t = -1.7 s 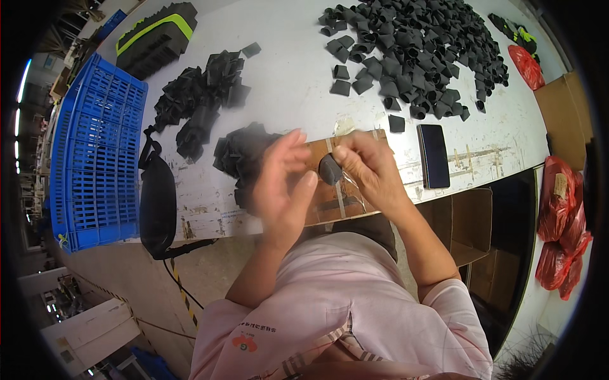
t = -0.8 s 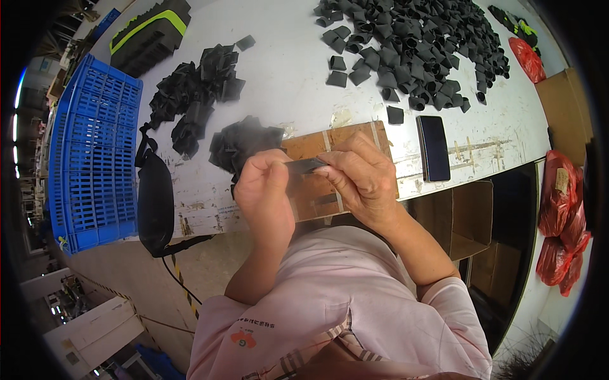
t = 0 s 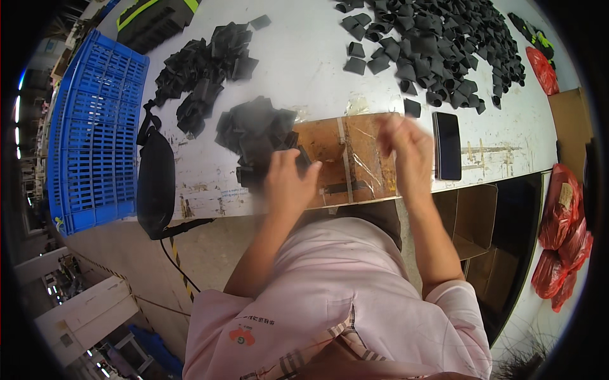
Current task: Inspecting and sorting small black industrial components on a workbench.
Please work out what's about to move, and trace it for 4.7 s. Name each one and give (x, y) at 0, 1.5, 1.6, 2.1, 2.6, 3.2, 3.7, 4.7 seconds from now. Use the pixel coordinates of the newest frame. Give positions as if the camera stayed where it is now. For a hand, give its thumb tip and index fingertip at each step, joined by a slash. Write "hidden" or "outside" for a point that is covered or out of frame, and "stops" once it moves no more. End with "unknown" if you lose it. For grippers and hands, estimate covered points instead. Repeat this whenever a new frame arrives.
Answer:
small black fabric sleeve: (302, 160) (345, 202) (344, 203) (334, 180) (333, 182) (335, 144) (338, 152) (343, 151)
left hand: (309, 161)/(297, 158) (328, 190)/(336, 188) (330, 193)/(335, 191) (329, 181)/(330, 177) (324, 177)/(320, 162) (313, 141)/(321, 117) (324, 146)/(316, 116) (327, 151)/(327, 139)
right hand: (390, 119)/(377, 125) (352, 184)/(346, 189) (350, 184)/(344, 189) (339, 183)/(343, 176) (351, 180)/(343, 182) (347, 124)/(347, 144) (342, 139)/(346, 152) (350, 166)/(356, 146)

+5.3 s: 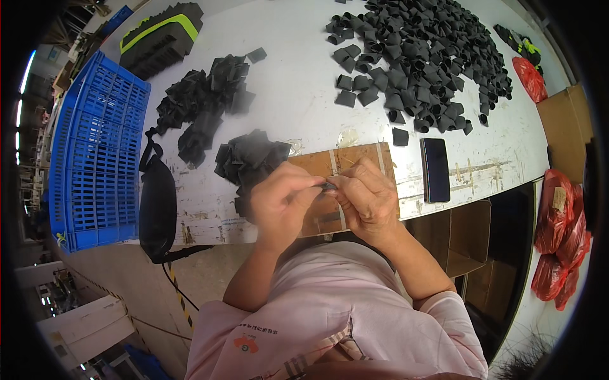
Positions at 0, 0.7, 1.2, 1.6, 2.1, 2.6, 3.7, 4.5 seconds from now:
small black fabric sleeve: hidden (281, 192) (327, 216) (336, 223) (330, 207) (342, 203) (335, 186) (332, 185)
left hand: (316, 188)/(317, 182) (295, 205)/(292, 200) (315, 223)/(317, 216) (320, 214)/(327, 217) (330, 215)/(328, 211) (332, 203)/(330, 195) (316, 179)/(319, 166) (315, 181)/(320, 176)
right hand: (332, 190)/(337, 181) (329, 214)/(331, 219) (333, 204)/(327, 209) (333, 216)/(329, 202) (330, 218)/(336, 207) (346, 200)/(345, 196) (346, 166)/(346, 183) (327, 202)/(340, 175)

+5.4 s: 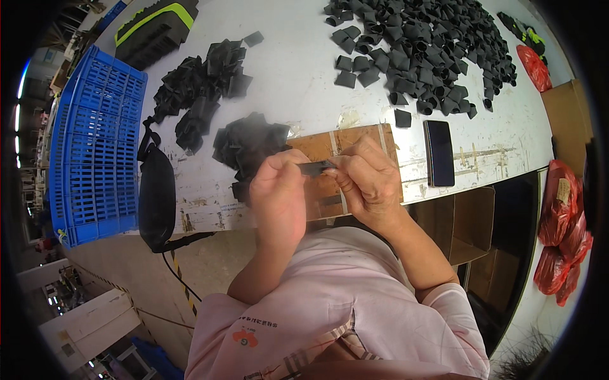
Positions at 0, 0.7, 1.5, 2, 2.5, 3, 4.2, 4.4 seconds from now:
small black fabric sleeve: (314, 168) (325, 163) hidden hidden hidden hidden hidden hidden
small black fabric sleeve: hidden hidden hidden hidden (290, 170) (304, 171) (313, 180) (321, 188)
small stack of black fabric sleeves: hidden hidden (260, 177) (279, 175) (304, 173) (307, 174) (277, 170) (277, 170)
pile of flat black fabric sleeves: (249, 149) (249, 149) (229, 141) stops
left hand: (287, 164)/(297, 162) (302, 170)/(302, 180) (251, 170)/(241, 155) (254, 159)/(253, 150) (294, 183)/(286, 169) (294, 168)/(289, 166) (311, 181)/(307, 174) (313, 185)/(310, 170)
right hand: (331, 170)/(339, 168) (341, 165)/(346, 163) (386, 160)/(373, 170) (375, 175)/(364, 185) (366, 183)/(359, 194) (353, 188)/(347, 200) (330, 188)/(324, 176) (332, 187)/(335, 175)

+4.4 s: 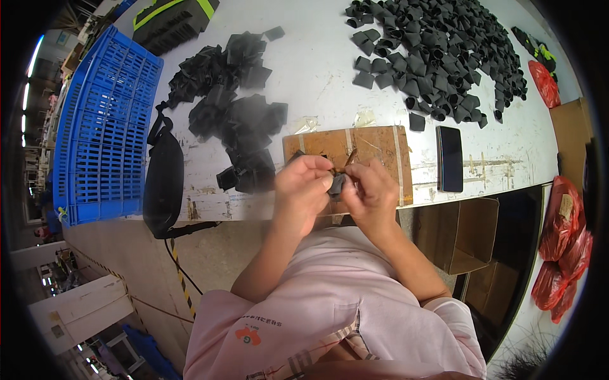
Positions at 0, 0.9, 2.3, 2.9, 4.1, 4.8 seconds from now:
small black fabric sleeve: (336, 183) (348, 169) (331, 155) (333, 159) (346, 156) hidden
left hand: (329, 180)/(326, 164) (326, 163)/(333, 149) (304, 152)/(309, 149) (309, 157)/(308, 160) (339, 160)/(340, 152) (294, 165)/(294, 159)
right hand: (347, 183)/(351, 171) (357, 151)/(357, 168) (353, 157)/(355, 141) (349, 161)/(352, 149) (346, 159)/(355, 152) (337, 196)/(338, 199)

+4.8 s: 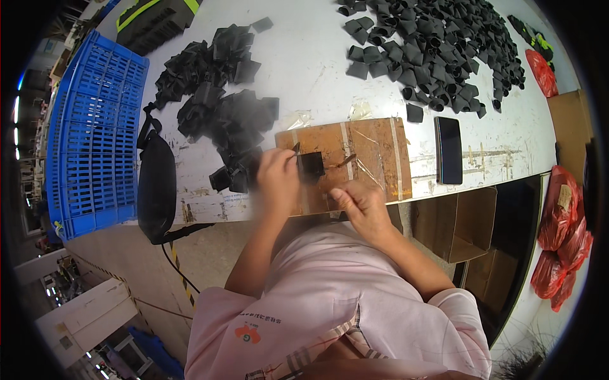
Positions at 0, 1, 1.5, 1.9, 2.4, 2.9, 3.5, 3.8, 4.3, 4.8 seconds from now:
small black fabric sleeve: (294, 150) (331, 185) (355, 173) (349, 185) (351, 162) (356, 164) (351, 162) (349, 160) (338, 161) (335, 147)
left hand: (291, 160)/(291, 154) (328, 197)/(326, 196) (342, 182)/(340, 170) (336, 182)/(331, 170) (332, 154)/(336, 137) (345, 157)/(348, 145) (341, 151)/(343, 144) (331, 147)/(333, 147) (304, 149)/(314, 153) (331, 151)/(337, 146)
right hand: (336, 192)/(338, 195) (339, 190)/(343, 180) (359, 170)/(359, 170) (357, 176)/(358, 185) (358, 143)/(359, 161) (341, 186)/(365, 147) (340, 174)/(359, 152) (337, 176)/(358, 152) (346, 166)/(356, 158) (350, 158)/(360, 154)

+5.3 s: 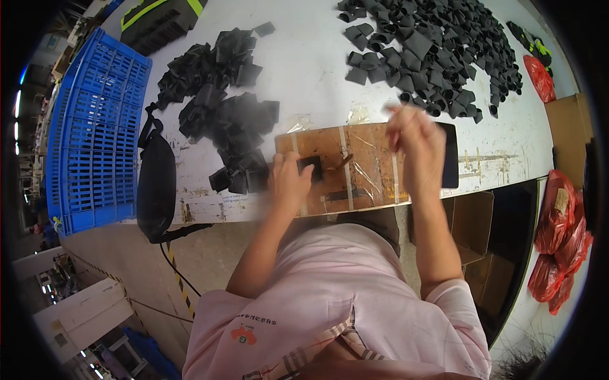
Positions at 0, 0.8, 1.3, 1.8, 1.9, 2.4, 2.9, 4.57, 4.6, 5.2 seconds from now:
small black fabric sleeve: (309, 168) (311, 166) (358, 187) (352, 179) (346, 187) (341, 187) (339, 157) (336, 158) (332, 157) (416, 75)
left hand: (301, 163)/(293, 156) (301, 157)/(299, 153) (330, 186)/(338, 179) (339, 187)/(338, 184) (344, 189)/(341, 188) (332, 187)/(332, 176) (321, 156)/(329, 140) (321, 155)/(323, 138) (324, 153)/(329, 135) (302, 158)/(295, 146)
right hand: (401, 111)/(385, 117) (338, 198)/(343, 197) (360, 176)/(352, 181) (356, 177)/(372, 167) (344, 195)/(351, 184) (348, 179)/(347, 179) (353, 139)/(354, 162) (354, 165)/(359, 158) (354, 165)/(360, 158) (423, 94)/(400, 97)

